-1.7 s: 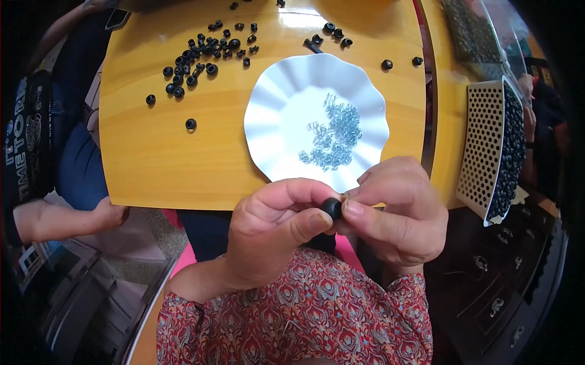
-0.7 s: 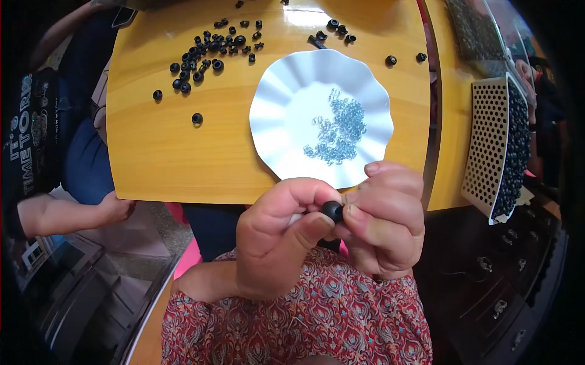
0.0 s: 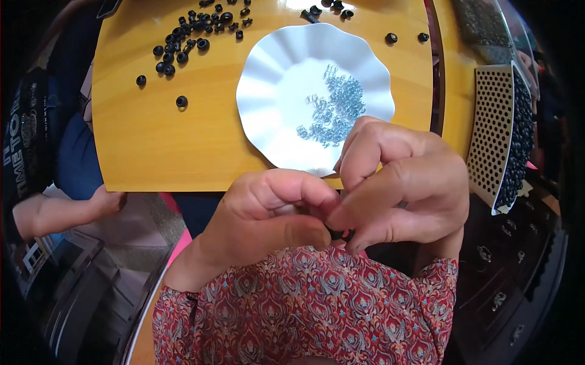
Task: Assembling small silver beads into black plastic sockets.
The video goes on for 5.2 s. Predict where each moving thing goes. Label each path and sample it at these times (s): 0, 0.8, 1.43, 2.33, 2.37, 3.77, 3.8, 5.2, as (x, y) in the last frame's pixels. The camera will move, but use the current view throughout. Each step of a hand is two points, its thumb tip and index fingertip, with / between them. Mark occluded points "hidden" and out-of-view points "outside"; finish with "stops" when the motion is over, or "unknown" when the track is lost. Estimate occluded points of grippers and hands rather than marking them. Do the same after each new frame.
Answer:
round black plastic socket: (335, 233) (337, 236) (330, 227) (320, 215) (319, 213) hidden hidden (283, 187)
left hand: (326, 233)/(336, 212) (322, 232)/(341, 218) (322, 202)/(339, 197) (323, 225)/(342, 201) (322, 226)/(340, 200) (284, 219)/(319, 199) (282, 221)/(316, 200) (244, 193)/(286, 167)
right hand: (352, 258)/(345, 223) (342, 259)/(331, 215) (327, 222)/(318, 190) (339, 217)/(320, 189) (340, 215)/(321, 187) (303, 215)/(291, 191) (300, 218)/(289, 194) (295, 198)/(280, 163)

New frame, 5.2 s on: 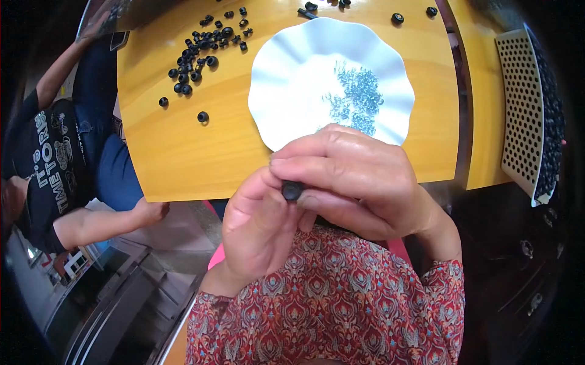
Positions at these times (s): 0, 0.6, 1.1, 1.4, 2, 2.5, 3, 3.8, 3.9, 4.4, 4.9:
round black plastic socket: (292, 191) (282, 201) (290, 200) (296, 199) (288, 193) (283, 184) (290, 178) (306, 178) (309, 177) (312, 176) (314, 174)
small black plastic insert: hidden (296, 198) (306, 198) (310, 191) (306, 191) (300, 184) (300, 177) (325, 169) (329, 168) (326, 175) (326, 175)
left hand: (252, 199)/(297, 170) (292, 216)/(275, 183) (298, 217)/(282, 183) (302, 212)/(284, 168) (299, 211)/(289, 169) (271, 195)/(288, 158) (291, 195)/(285, 153) (303, 195)/(307, 160) (305, 193)/(308, 159) (306, 190)/(310, 158) (308, 190)/(312, 159)
right hand: (308, 201)/(283, 168) (311, 211)/(303, 186) (313, 205)/(310, 182) (316, 199)/(314, 181) (311, 199)/(312, 180) (307, 192)/(309, 170) (317, 180)/(307, 168) (332, 180)/(328, 159) (333, 175)/(330, 155) (337, 181)/(332, 168) (342, 179)/(329, 168)

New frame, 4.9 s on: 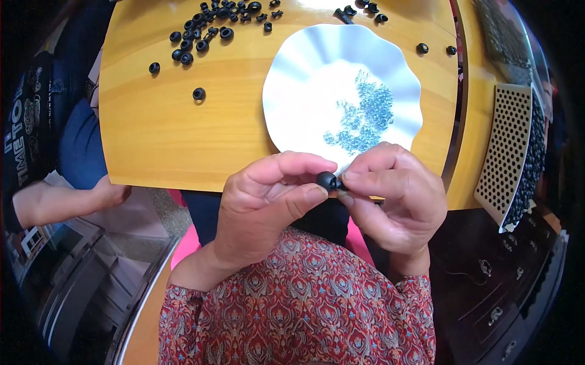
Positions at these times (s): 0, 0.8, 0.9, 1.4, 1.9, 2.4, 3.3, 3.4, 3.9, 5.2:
round black plastic socket: (326, 182) (329, 202) (333, 208) (333, 229) (340, 247) (334, 218) (323, 220) (317, 229) (321, 224) (320, 196)
small black plastic insert: (340, 184) (342, 208) (342, 211) (344, 229) (342, 224) (340, 219) hidden hidden hidden (333, 195)
left hand: (318, 197)/(327, 165) (325, 211)/(329, 188) (330, 217)/(332, 191) (325, 229)/(338, 202) (326, 248)/(341, 226) (314, 215)/(331, 192) (326, 238)/(336, 208) (324, 244)/(336, 217) (322, 253)/(335, 200) (317, 212)/(313, 177)
right hand: (350, 190)/(350, 179) (345, 212)/(350, 201) (346, 217)/(351, 204) (337, 247)/(327, 200) (337, 261)/(329, 225) (335, 238)/(323, 197) (337, 218)/(329, 194) (330, 220)/(334, 209) (332, 216)/(330, 195) (324, 212)/(318, 173)

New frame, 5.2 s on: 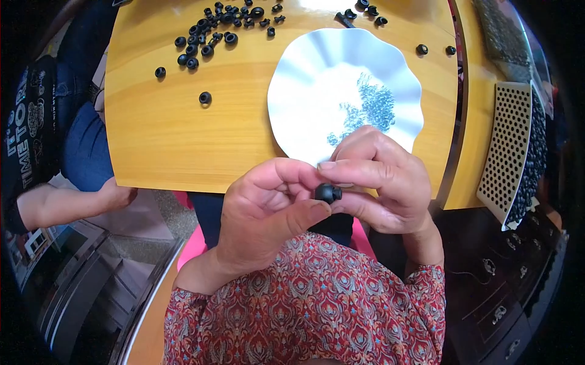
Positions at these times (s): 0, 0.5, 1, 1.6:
round black plastic socket: (324, 193) (335, 208) (326, 201) (316, 192)
small black plastic insert: (337, 193) (346, 210) hidden hidden
left hand: (322, 209)/(317, 175) (326, 220)/(333, 186) (315, 219)/(330, 211) (303, 187)/(321, 177)
right hand: (328, 209)/(322, 171) (353, 235)/(325, 189) (338, 227)/(313, 196) (329, 222)/(302, 170)

